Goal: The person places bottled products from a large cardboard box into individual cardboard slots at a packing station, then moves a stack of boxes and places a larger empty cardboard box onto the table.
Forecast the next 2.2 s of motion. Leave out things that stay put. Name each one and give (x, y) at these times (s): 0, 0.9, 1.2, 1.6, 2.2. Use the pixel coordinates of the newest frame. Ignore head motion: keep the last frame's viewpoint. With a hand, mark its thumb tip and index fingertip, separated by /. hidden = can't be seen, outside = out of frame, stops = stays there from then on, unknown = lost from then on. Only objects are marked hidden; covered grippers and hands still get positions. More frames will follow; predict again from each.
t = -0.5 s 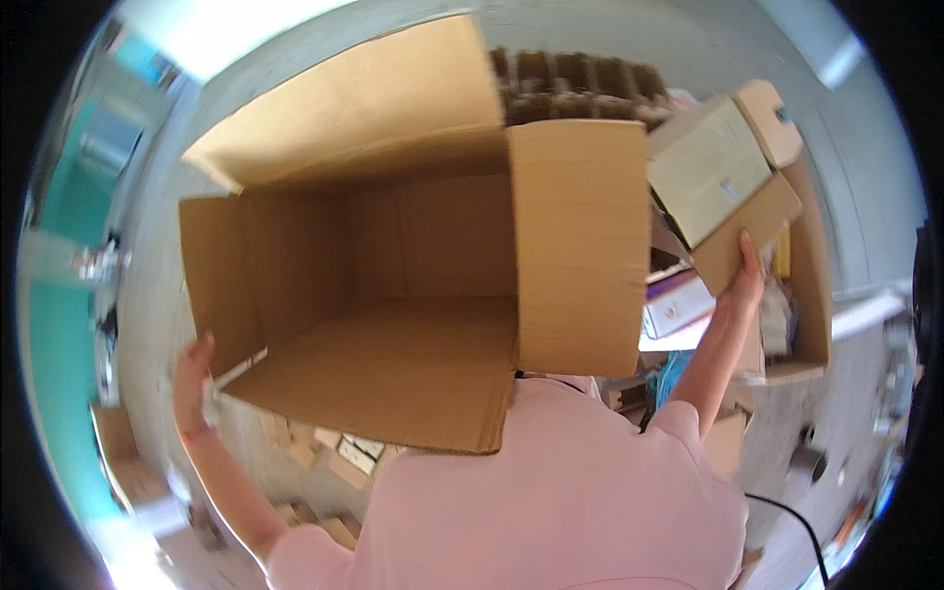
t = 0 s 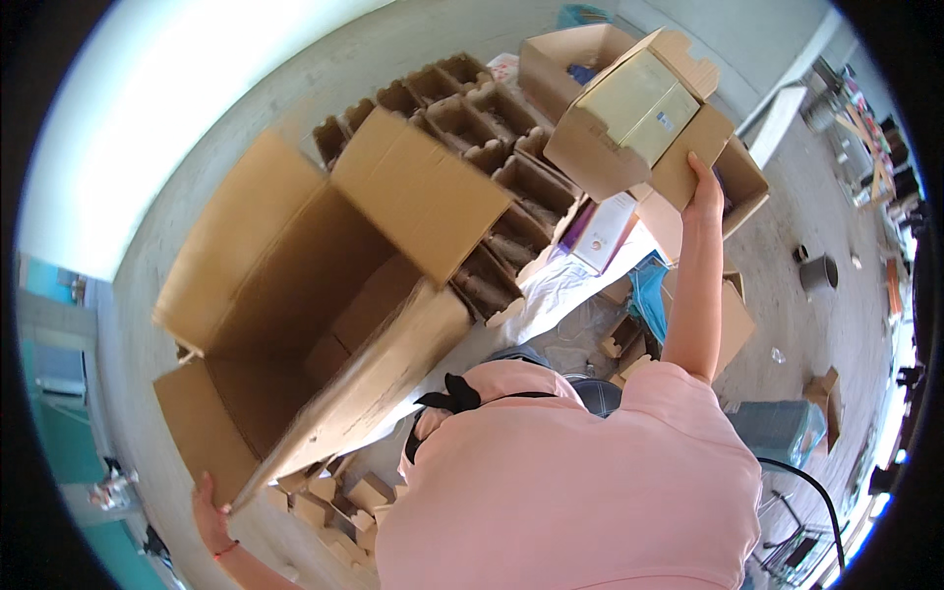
large open empty cardboard box: (325, 310) (333, 335) (334, 336) (308, 331) (368, 260)
small cardboard box with a cream carton inside: (637, 118) (693, 139) stops
left hand: (200, 474)/(203, 472) (215, 495)/(193, 490) (213, 503)/(224, 488) (216, 430)/(225, 424) (304, 458)/(310, 467)
right hand: (690, 154)/(689, 148) (675, 132)/(665, 132) (508, 157)/(497, 124) (501, 202)/(501, 164) (548, 187)/(544, 164)

